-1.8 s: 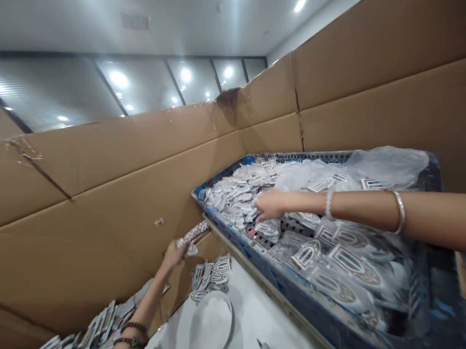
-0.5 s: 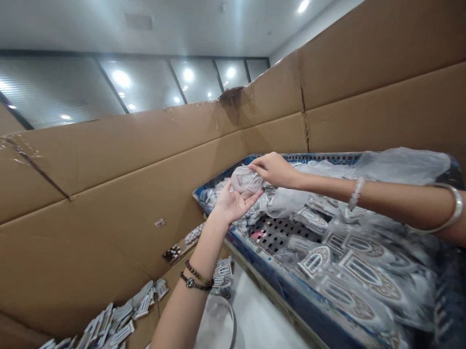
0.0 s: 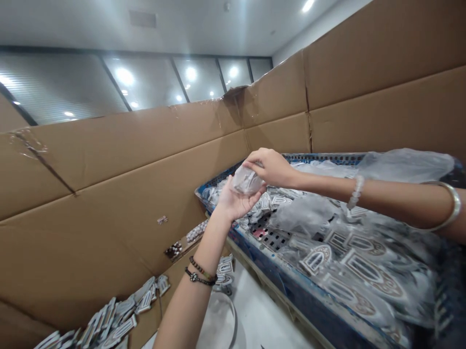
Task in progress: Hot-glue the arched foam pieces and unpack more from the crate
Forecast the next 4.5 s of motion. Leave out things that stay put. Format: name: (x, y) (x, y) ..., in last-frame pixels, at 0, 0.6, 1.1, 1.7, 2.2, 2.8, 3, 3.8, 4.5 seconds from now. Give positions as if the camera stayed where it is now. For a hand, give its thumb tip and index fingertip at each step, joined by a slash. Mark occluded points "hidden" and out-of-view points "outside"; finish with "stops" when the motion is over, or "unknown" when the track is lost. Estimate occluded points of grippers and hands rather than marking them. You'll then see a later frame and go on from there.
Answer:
translucent plastic bag: (246, 178) (244, 183) (244, 186) (262, 159) (266, 173) (313, 182) hidden hidden hidden
bunch of arched foam pieces: (248, 181) (246, 185) (244, 190) (241, 190) (268, 199) (185, 207) (194, 253) hidden hidden
translucent plastic bag: (317, 258) (317, 258) (317, 258) (317, 258) (317, 258) (317, 258) (317, 258) (294, 219) (277, 191)
bunch of arched foam pieces: (316, 259) (316, 259) (316, 259) (316, 259) (316, 259) (316, 259) (316, 259) (295, 223) (280, 197)
left hand: (236, 176)/(257, 175) (241, 176)/(247, 174) (238, 180)/(248, 177) (234, 182)/(244, 178) (255, 174)/(280, 189) (203, 206)/(198, 210) (204, 253)/(194, 255) (240, 220)/(239, 215) (273, 187)/(271, 188)
right hand: (245, 162)/(242, 166) (246, 173)/(250, 167) (251, 192)/(241, 187) (264, 132)/(266, 144) (259, 141)/(262, 152) (278, 163)/(280, 157) (272, 215)/(265, 203) unknown

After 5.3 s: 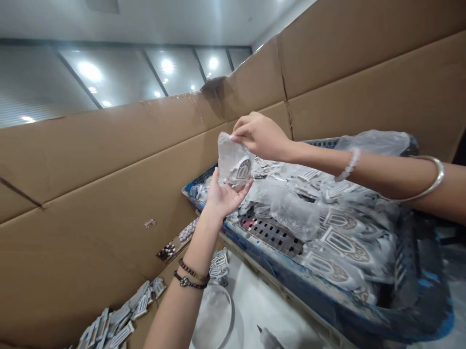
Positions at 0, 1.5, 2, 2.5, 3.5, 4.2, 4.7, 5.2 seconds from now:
bunch of arched foam pieces: (241, 172) (190, 267) hidden hidden hidden hidden hidden hidden
clump of bagged foam pieces: (332, 269) (332, 269) (332, 269) (336, 272) (298, 229) (292, 240) stops
translucent plastic bag: hidden hidden hidden hidden (267, 209) (259, 191) (245, 172) (233, 171)
bunch of arched foam pieces: hidden hidden hidden hidden (268, 214) (257, 195) (245, 176) (235, 176)
left hand: (219, 167)/(241, 168) (198, 268)/(191, 264) (213, 212)/(207, 208) (277, 191)/(272, 195) (253, 175)/(250, 180) (253, 177)/(247, 180) (249, 178)/(246, 176) (238, 176)/(236, 170)

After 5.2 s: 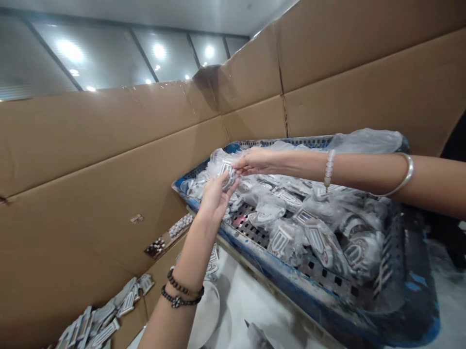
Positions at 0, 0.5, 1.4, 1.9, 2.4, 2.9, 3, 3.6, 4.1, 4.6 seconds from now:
translucent plastic bag: (223, 168) (225, 161) (290, 150) (291, 145) stops
bunch of arched foam pieces: (226, 173) (230, 171) (160, 222) hidden hidden hidden hidden hidden hidden hidden
translucent plastic bag: hidden hidden hidden (248, 190) (224, 164) (218, 173) (219, 175) (223, 167) (221, 165) (225, 169)
bunch of arched foam pieces: hidden hidden hidden hidden (222, 149) (228, 177) (228, 179) (227, 177) (222, 171) (226, 178)
left hand: (229, 172)/(228, 167) (223, 164)/(231, 164) (174, 213)/(167, 212) unknown

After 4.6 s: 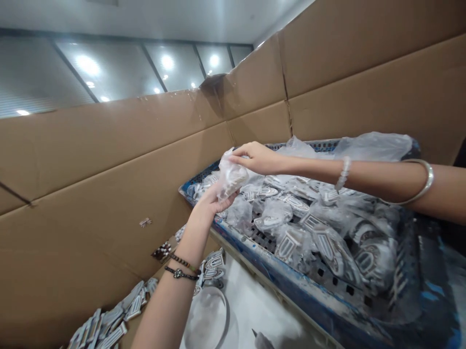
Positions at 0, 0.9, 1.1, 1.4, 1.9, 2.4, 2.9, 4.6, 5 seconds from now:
translucent plastic bag: (232, 173) (248, 173) hidden hidden hidden hidden hidden hidden hidden
bunch of arched foam pieces: (233, 181) (162, 271) (168, 280) (176, 290) hidden hidden hidden hidden hidden
translucent plastic bag: (274, 214) (274, 214) (274, 214) (264, 213) (253, 173) (245, 181) (242, 183) (228, 176) (238, 168)
bunch of arched foam pieces: hidden hidden hidden (263, 213) (255, 180) (247, 185) (242, 183) (234, 177) (239, 172)
left hand: (231, 177)/(238, 173) (164, 257)/(158, 261) unknown
right hand: (227, 156)/(230, 165) (245, 153)/(242, 131) (262, 220)/(258, 213) (282, 240)/(274, 222) (253, 175)/(245, 175) (237, 174)/(241, 175) (240, 167)/(244, 172) (237, 166)/(242, 173) (227, 147)/(227, 153)

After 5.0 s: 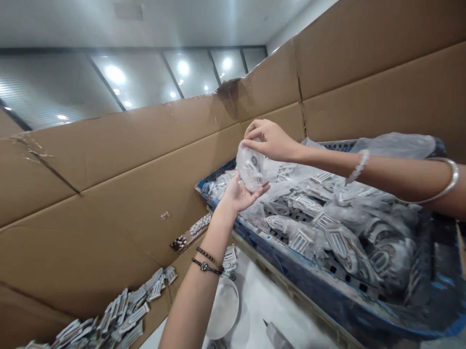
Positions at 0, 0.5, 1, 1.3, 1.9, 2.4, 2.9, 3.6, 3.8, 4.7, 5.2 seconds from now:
translucent plastic bag: (251, 166) (252, 152) (249, 154) (247, 153) (249, 146) (258, 153) (260, 148) (238, 141) (228, 130) (231, 151) (248, 146)
bunch of arched foam pieces: (253, 170) (253, 171) (254, 172) (255, 178) (247, 198) (254, 205) (256, 206) (251, 195) (252, 196) (249, 192) (248, 194)
left hand: (240, 171)/(260, 171) (241, 169)/(262, 172) (246, 172)/(263, 171) (245, 171)/(260, 171) (246, 171)/(260, 174) (258, 177)/(266, 177) (255, 174)/(262, 183) (254, 176)/(259, 173) (246, 168)/(262, 171) (244, 173)/(249, 172) (246, 184)/(253, 175)
right hand: (243, 146)/(242, 152) (245, 119)/(245, 126) (241, 115)/(242, 125) (238, 115)/(239, 126) (241, 106)/(240, 119) (255, 112)/(254, 122) (261, 99)/(258, 108) (248, 146)/(257, 154) (241, 141)/(251, 150) (243, 150)/(252, 157) (257, 141)/(269, 148)

